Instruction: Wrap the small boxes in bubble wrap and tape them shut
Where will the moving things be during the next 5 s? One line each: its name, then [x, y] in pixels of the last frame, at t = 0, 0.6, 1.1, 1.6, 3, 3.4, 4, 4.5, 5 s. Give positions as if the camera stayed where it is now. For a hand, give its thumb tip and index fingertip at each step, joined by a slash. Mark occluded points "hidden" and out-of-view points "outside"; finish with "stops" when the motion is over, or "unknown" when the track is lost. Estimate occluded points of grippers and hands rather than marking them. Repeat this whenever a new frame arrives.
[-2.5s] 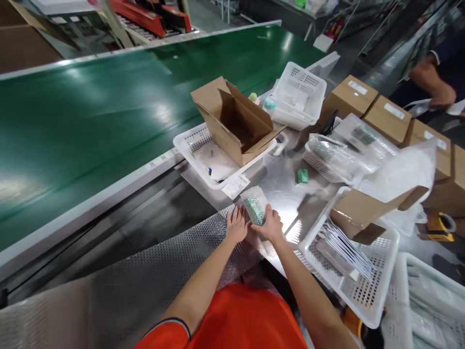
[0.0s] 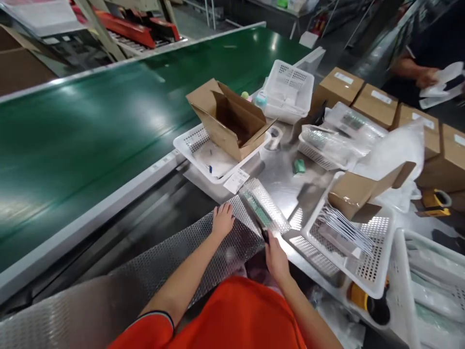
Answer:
long bubble wrap sheet: [149, 276] [140, 277] [155, 272] [184, 270] hidden hidden hidden hidden hidden
black-handled knife: [263, 231] [239, 202] [321, 289] [316, 265] [323, 275] stops
yellow tape dispenser: [369, 302] [369, 302] [369, 302] [369, 302] [369, 302] [369, 302] [369, 302] [373, 305] outside
left hand: [232, 217]/[234, 206] [228, 217]/[233, 205] [232, 217]/[231, 208] [225, 207]/[224, 208] unknown
right hand: [263, 240]/[261, 225] [240, 214]/[238, 203] [324, 303]/[319, 280] [316, 262]/[328, 264] [259, 221]/[257, 207] [262, 217]/[259, 209] [268, 224]/[270, 221] [363, 309]/[372, 314] outside

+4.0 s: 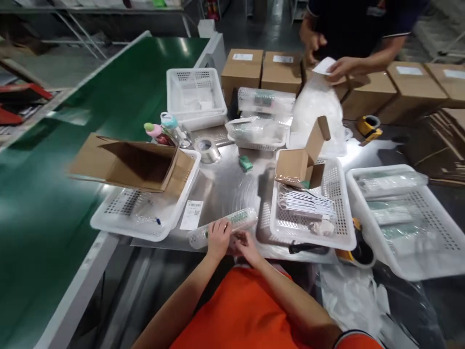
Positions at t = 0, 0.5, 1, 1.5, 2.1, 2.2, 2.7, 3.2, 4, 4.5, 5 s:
long green and white bubble-wrapped package: [224, 226] [224, 231] [225, 232] [217, 232] [220, 231] [222, 230] [222, 228] [220, 229] [223, 228] stops
yellow tape dispenser: [356, 248] [356, 246] [358, 310] [243, 229] [245, 238] [248, 246] [250, 245] [264, 269] [214, 243] [230, 280] [231, 253]
left hand: [228, 229]/[231, 224] [222, 239]/[231, 227] [223, 238]/[233, 229] [225, 235]/[232, 227] [223, 232]/[230, 215] [225, 233]/[230, 214] [229, 235]/[228, 217] [214, 237]/[207, 219] [205, 234]/[207, 232] [212, 236]/[208, 217] [223, 234]/[217, 220]
right hand: [233, 241]/[236, 234] [347, 260]/[357, 258] [348, 321]/[353, 324] [244, 236]/[248, 246] [244, 247]/[247, 253] [248, 260]/[250, 267] [249, 238]/[251, 249] [262, 277]/[265, 286] [206, 249]/[213, 259] [226, 287]/[232, 299] [232, 253]/[234, 265]

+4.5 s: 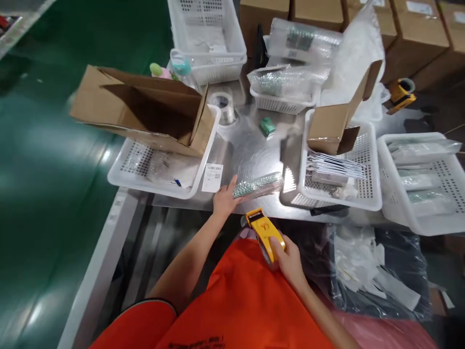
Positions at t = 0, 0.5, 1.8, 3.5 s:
yellow tape dispenser: [264, 234] [262, 212] [376, 228] hidden
left hand: [240, 197]/[235, 179] [254, 194]/[244, 182] [248, 201]/[243, 181] [270, 198]/[267, 177]
right hand: [270, 237]/[273, 248] [267, 211]/[268, 222] [401, 239]/[376, 239] unknown

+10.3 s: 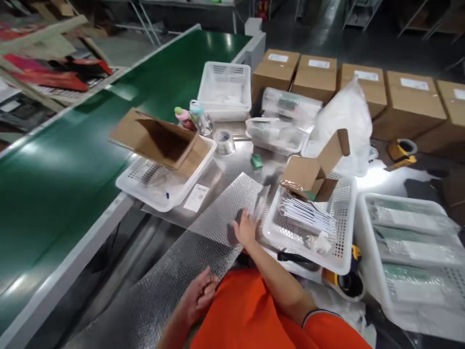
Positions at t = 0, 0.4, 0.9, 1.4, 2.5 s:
long bubble wrap sheet: [178, 262] [204, 238] [199, 244] stops
small white box: hidden hidden hidden [322, 234] [293, 239]
right hand: [235, 222]/[245, 209] [272, 234]/[267, 235] [303, 227]/[300, 220] [332, 232]/[320, 232] [297, 227]/[287, 225]

